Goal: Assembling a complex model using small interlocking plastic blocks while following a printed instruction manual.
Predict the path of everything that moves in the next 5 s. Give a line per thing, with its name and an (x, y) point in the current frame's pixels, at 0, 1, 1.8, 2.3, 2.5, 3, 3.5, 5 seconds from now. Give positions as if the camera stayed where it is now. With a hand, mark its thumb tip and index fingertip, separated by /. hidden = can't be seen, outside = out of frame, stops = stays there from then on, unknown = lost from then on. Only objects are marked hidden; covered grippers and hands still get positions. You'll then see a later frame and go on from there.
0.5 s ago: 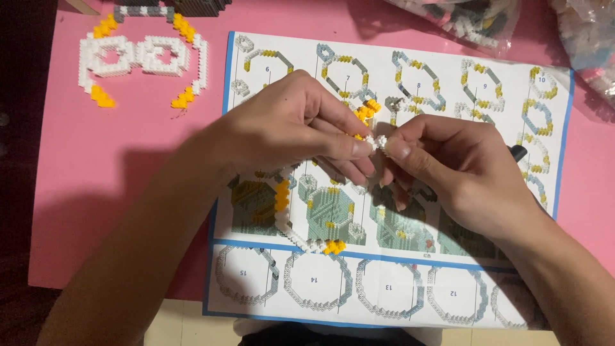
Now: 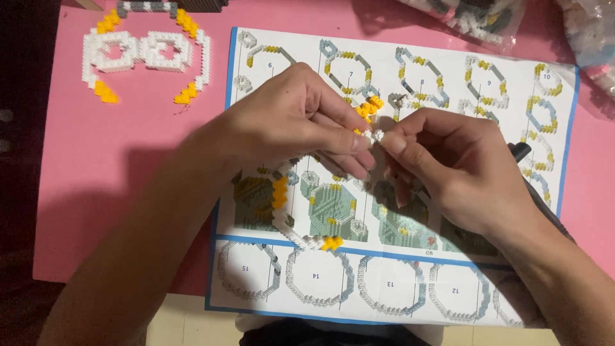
curved white, yellow and gray block assembly: (283, 179) (298, 167) (295, 165) (302, 162) (315, 159) (308, 173) (294, 177) (294, 183)
small white block: (378, 136) (377, 135) hidden hidden hidden (397, 133) (389, 151) (375, 152)
left hand: (363, 149)/(375, 138) (378, 129)/(380, 147) (381, 131)/(382, 135) (373, 88)/(388, 110) (377, 80)/(396, 110) (391, 125)/(381, 167) (383, 137)/(383, 168) (374, 149)/(363, 184)
right hand: (384, 139)/(386, 161) (383, 136)/(384, 159) (461, 121)/(466, 105) (365, 156)/(381, 123) (387, 139)/(384, 130) (413, 140)/(402, 146) (403, 157)/(390, 165) (387, 158)/(380, 170)

